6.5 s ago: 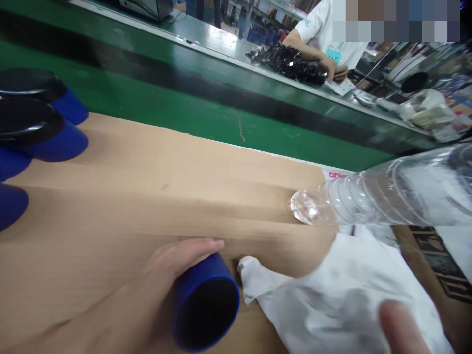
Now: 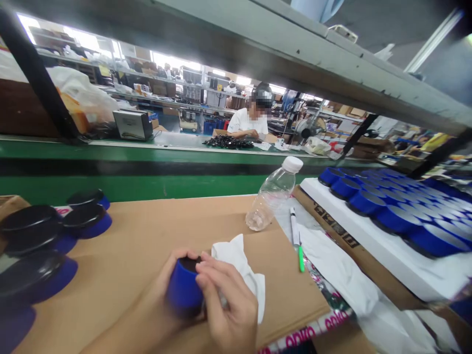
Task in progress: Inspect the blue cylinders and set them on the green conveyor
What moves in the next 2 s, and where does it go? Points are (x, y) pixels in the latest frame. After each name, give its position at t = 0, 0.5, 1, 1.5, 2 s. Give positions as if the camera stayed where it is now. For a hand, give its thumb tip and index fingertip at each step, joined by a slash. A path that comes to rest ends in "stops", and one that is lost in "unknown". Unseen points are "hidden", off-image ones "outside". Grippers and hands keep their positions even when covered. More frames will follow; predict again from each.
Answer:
blue cylinder with black cap: (186, 285) (187, 308) (191, 312) (195, 315) (200, 284)
left hand: (198, 258)/(189, 260) (204, 334)/(194, 274) (186, 304)/(195, 274) (206, 327)/(208, 281) (213, 292)/(213, 253)
right hand: (201, 277)/(195, 268) (205, 315)/(204, 308) (257, 273)/(238, 290) (217, 302)/(212, 314) (208, 283)/(209, 295)

